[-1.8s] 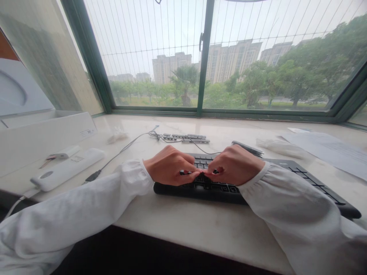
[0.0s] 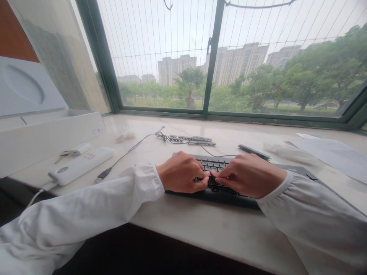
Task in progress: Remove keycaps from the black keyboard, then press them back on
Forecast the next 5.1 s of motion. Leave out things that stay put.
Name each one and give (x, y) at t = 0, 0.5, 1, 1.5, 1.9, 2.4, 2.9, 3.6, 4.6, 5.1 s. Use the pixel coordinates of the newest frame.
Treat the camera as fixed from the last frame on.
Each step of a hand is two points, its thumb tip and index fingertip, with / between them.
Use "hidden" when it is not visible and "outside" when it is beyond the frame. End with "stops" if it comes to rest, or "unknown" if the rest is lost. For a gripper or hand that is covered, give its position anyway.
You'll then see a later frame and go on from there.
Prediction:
left hand: (206, 177)/(197, 184) (207, 177)/(194, 182) (207, 175)/(193, 179) (205, 164)/(191, 171) (193, 143)/(183, 153) (184, 132)/(179, 138) (195, 133)/(193, 133) (198, 135)/(193, 133) (216, 157)/(214, 157) (214, 161)/(210, 156)
right hand: (218, 176)/(227, 184) (216, 176)/(232, 186) (218, 176)/(230, 185) (218, 171)/(220, 175) (216, 174)/(211, 173) (216, 176)/(209, 175) (218, 166)/(213, 167) (218, 168)/(216, 170) (215, 161)/(213, 157) (214, 165)/(215, 162)

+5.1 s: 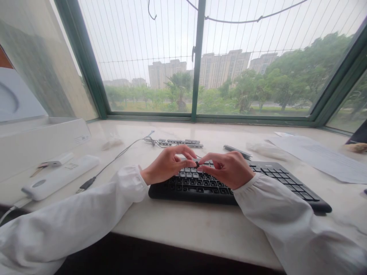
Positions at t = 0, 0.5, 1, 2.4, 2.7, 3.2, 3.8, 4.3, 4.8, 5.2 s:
small black keycap: (197, 164) (200, 168) (203, 174) (203, 175) (202, 175) (201, 176) (201, 176) (201, 176) hidden hidden
left hand: (197, 163)/(194, 159) (196, 162)/(194, 162) (194, 168)/(194, 170) (195, 178)/(201, 178) (195, 180)/(200, 179) (195, 180)/(198, 186) (198, 178)/(194, 185) (197, 178)/(196, 184) (187, 155)/(190, 159) (181, 148)/(184, 151)
right hand: (197, 167)/(200, 164) (202, 172)/(201, 165) (204, 177)/(204, 172) (205, 177)/(204, 173) (206, 176)/(203, 174) (201, 175)/(206, 176) (203, 176)/(206, 175) (203, 177)/(207, 179) (200, 169)/(202, 170) (200, 174)/(200, 173)

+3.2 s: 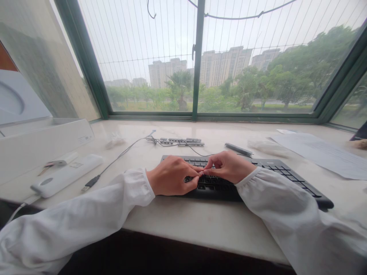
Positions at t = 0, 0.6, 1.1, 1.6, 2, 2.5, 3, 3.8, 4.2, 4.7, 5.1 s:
small black keycap: hidden hidden hidden hidden hidden hidden hidden (186, 132) (195, 136) (202, 157) (203, 162)
left hand: (197, 177)/(200, 183) (199, 175)/(196, 183) (198, 175)/(198, 181) (189, 153)/(192, 157) (183, 146)/(186, 149) (184, 130)/(181, 133) (189, 138)/(187, 138) (191, 133)/(188, 131) (199, 134)/(195, 133) (206, 155)/(204, 155) (207, 158)/(205, 160)
right hand: (202, 173)/(208, 174) (204, 173)/(207, 173) (205, 175)/(208, 177) (202, 167)/(204, 168) (202, 172)/(202, 171) (202, 164)/(201, 162) (215, 150)/(213, 149) (215, 153)/(212, 152) (206, 154)/(206, 145) (203, 160)/(203, 155) (205, 164)/(205, 157)

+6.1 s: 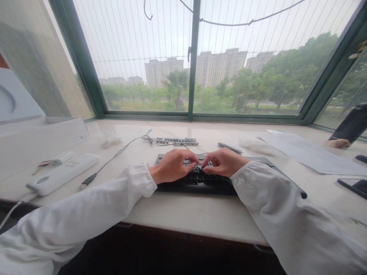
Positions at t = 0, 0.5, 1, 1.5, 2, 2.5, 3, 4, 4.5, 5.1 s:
small black keycap: hidden hidden hidden hidden hidden hidden hidden hidden (187, 130) (204, 143)
left hand: (196, 163)/(199, 165) (196, 168)/(201, 169) (197, 175)/(199, 177) (197, 174)/(197, 181) (197, 161)/(198, 165) (186, 146)/(185, 151) (182, 132)/(181, 133) (189, 139)/(186, 137) (191, 133)/(188, 130) (206, 147)/(202, 144)
right hand: (204, 170)/(204, 168) (205, 172)/(204, 169) (204, 171)/(205, 170) (205, 171)/(206, 171) (208, 156)/(208, 157) (248, 147)/(257, 146) (254, 148)/(260, 149) (245, 148)/(250, 147) (241, 146)/(246, 147) (204, 157)/(205, 148)

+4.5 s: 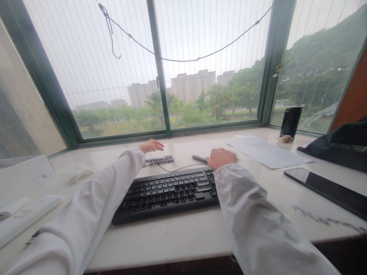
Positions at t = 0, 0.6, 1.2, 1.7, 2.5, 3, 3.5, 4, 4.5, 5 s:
small black keycap: (162, 149) (169, 162) (171, 178) (178, 186) (179, 187) (178, 188) (178, 188) (178, 188) hidden hidden
left hand: (166, 151)/(165, 148) (169, 166)/(170, 163) (168, 175)/(171, 174) (168, 182)/(173, 182) (167, 186)/(173, 187) (165, 193)/(178, 192) (164, 190)/(174, 195) (163, 191)/(177, 192) (155, 177)/(169, 178) (145, 166)/(157, 165)
right hand: (208, 158)/(213, 157) (172, 175)/(173, 166) (173, 181)/(174, 174) (177, 189)/(180, 185) (180, 189)/(182, 185) (180, 187)/(183, 188) (179, 188)/(184, 188) (180, 186)/(183, 187) (179, 184)/(180, 185) (180, 180)/(180, 180)

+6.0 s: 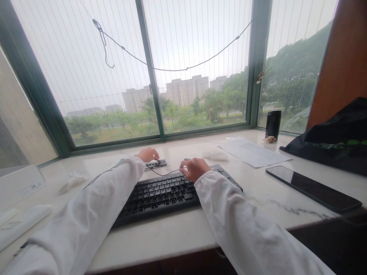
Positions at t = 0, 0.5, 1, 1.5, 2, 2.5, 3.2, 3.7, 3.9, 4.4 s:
small black keycap: hidden hidden hidden hidden (160, 153) (168, 173) (166, 179) stops
left hand: (159, 160)/(158, 159) (160, 161)/(159, 159) (159, 162)/(158, 159) (160, 161)/(158, 159) (162, 155)/(159, 154) (167, 175)/(165, 171) (166, 183)/(166, 177) (167, 185)/(166, 182) stops
right hand: (181, 169)/(181, 169) (180, 170)/(181, 170) (180, 171)/(181, 170) (180, 170)/(181, 170) (179, 170)/(180, 170) (170, 173)/(174, 174) (164, 179)/(170, 184) (165, 183)/(170, 181) stops

